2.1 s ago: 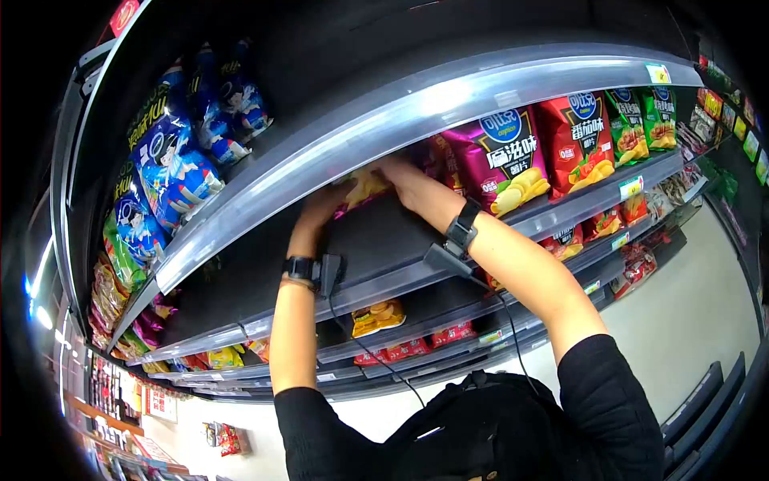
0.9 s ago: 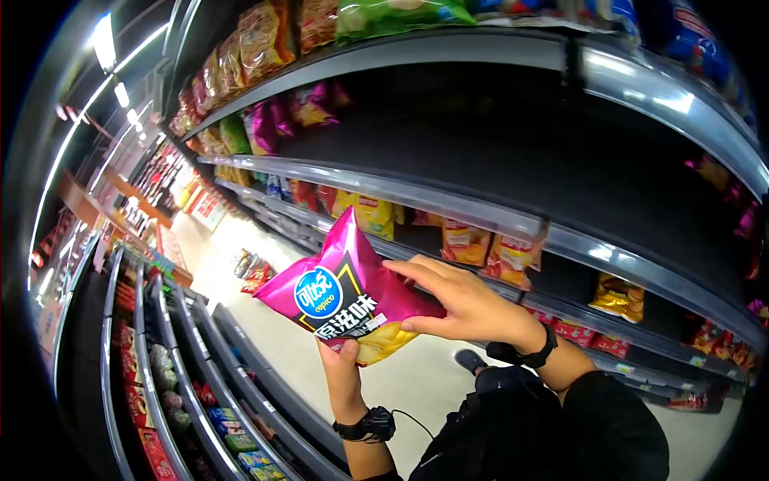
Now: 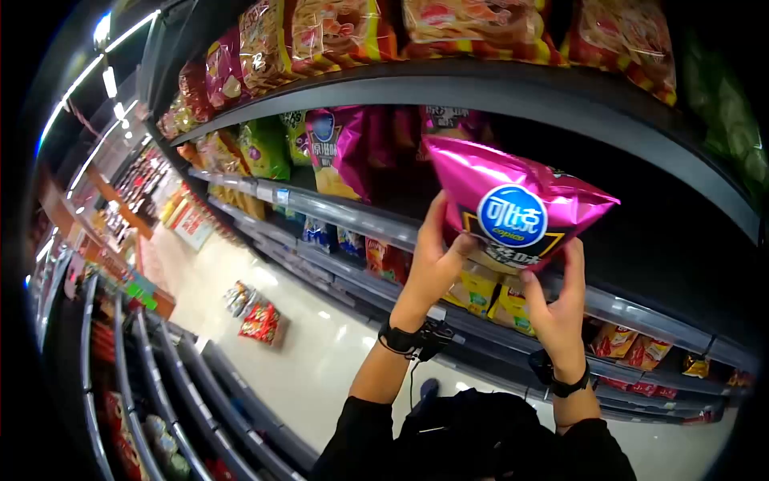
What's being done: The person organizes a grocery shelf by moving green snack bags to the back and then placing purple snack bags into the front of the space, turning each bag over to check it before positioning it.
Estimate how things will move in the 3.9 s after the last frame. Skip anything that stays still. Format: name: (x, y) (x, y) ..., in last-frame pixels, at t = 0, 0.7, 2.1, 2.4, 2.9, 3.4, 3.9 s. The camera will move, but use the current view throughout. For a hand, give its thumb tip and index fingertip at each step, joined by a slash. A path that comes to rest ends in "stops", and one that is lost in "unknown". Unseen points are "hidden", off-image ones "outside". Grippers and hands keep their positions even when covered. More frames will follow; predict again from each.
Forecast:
purple Copico chip bag: (514, 210) (408, 165) (418, 164) stops
left hand: (473, 233)/(446, 188) (399, 180)/(386, 146) (642, 466)/(648, 464) (703, 437)/(708, 435) unknown
right hand: (527, 274)/(554, 231) (431, 213)/(451, 164) outside (685, 472)/(692, 465) unknown

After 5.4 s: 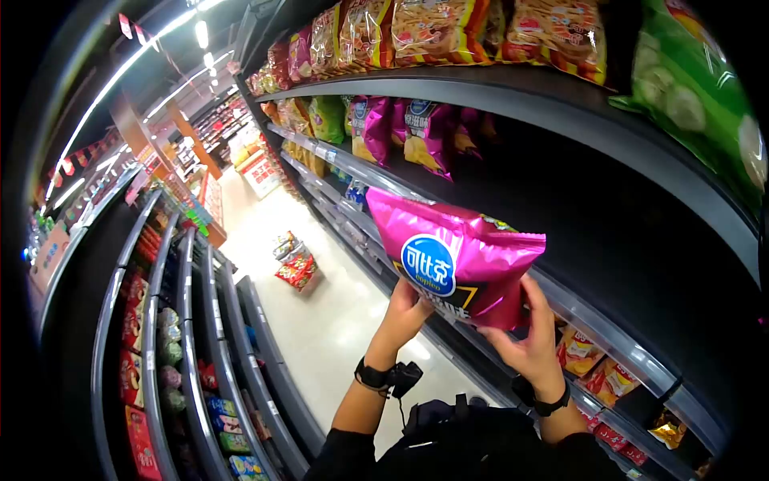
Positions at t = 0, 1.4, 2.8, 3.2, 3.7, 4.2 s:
purple Copico chip bag: (451, 261) (404, 132) hidden hidden hidden (402, 138)
left hand: (433, 296)/(429, 262) (390, 156)/(382, 130) unknown
right hand: (480, 331)/(515, 272) (412, 171)/(439, 150) outside unknown

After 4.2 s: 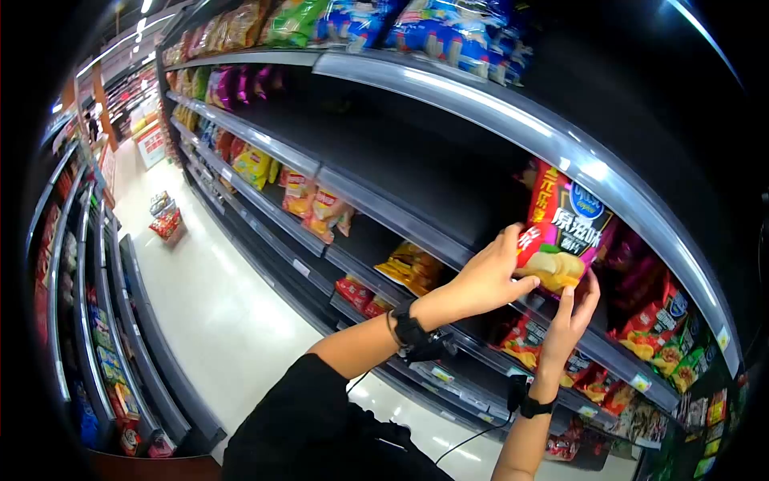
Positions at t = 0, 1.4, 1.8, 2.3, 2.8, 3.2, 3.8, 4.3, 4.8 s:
purple chip bag with red stripe: (565, 228) (284, 96) (287, 92) (288, 90) (307, 97) (310, 102) (309, 103) (297, 93) (294, 86)
left hand: (535, 279)/(521, 225) (281, 116)/(287, 96) (282, 97)/(297, 77) (281, 102)/(299, 83) (287, 104)/(304, 88) (286, 104)/(302, 89) (287, 106)/(301, 92) (282, 94)/(290, 73) (294, 86)/(298, 83)
right hand: (572, 286)/(587, 269) (279, 131)/(297, 108) (270, 109)/(295, 89) (282, 114)/(298, 95) (314, 111)/(320, 100) (334, 106)/(338, 96) (336, 160)/(331, 144) (269, 94)/(277, 87) (287, 98)/(303, 83)

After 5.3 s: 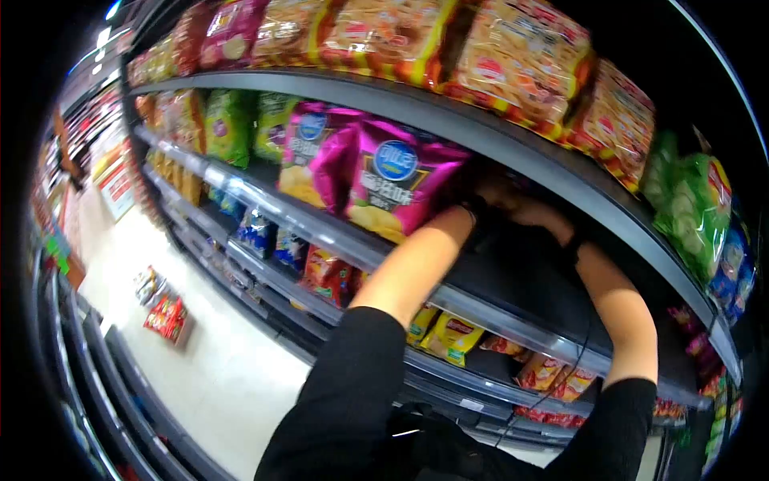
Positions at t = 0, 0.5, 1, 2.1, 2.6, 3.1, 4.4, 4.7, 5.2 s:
purple Copico chip bag: hidden hidden hidden (710, 358) hidden hidden (648, 370) (626, 317) (608, 278)
left hand: (516, 194)/(505, 165) (553, 226)/(548, 196) (524, 378)/(529, 373) (664, 423)/(668, 424) (711, 349)/(709, 344) (690, 317)/(684, 305) (633, 388)/(626, 355) (610, 336)/(597, 288) (584, 272)/(579, 221)
right hand: (507, 216)/(496, 198) (550, 240)/(547, 219) (598, 412)/(602, 390) (671, 439)/(673, 432) (696, 335)/(695, 326) (693, 320)/(693, 310) (637, 391)/(651, 353) (618, 354)/(636, 316) (599, 322)/(626, 282)

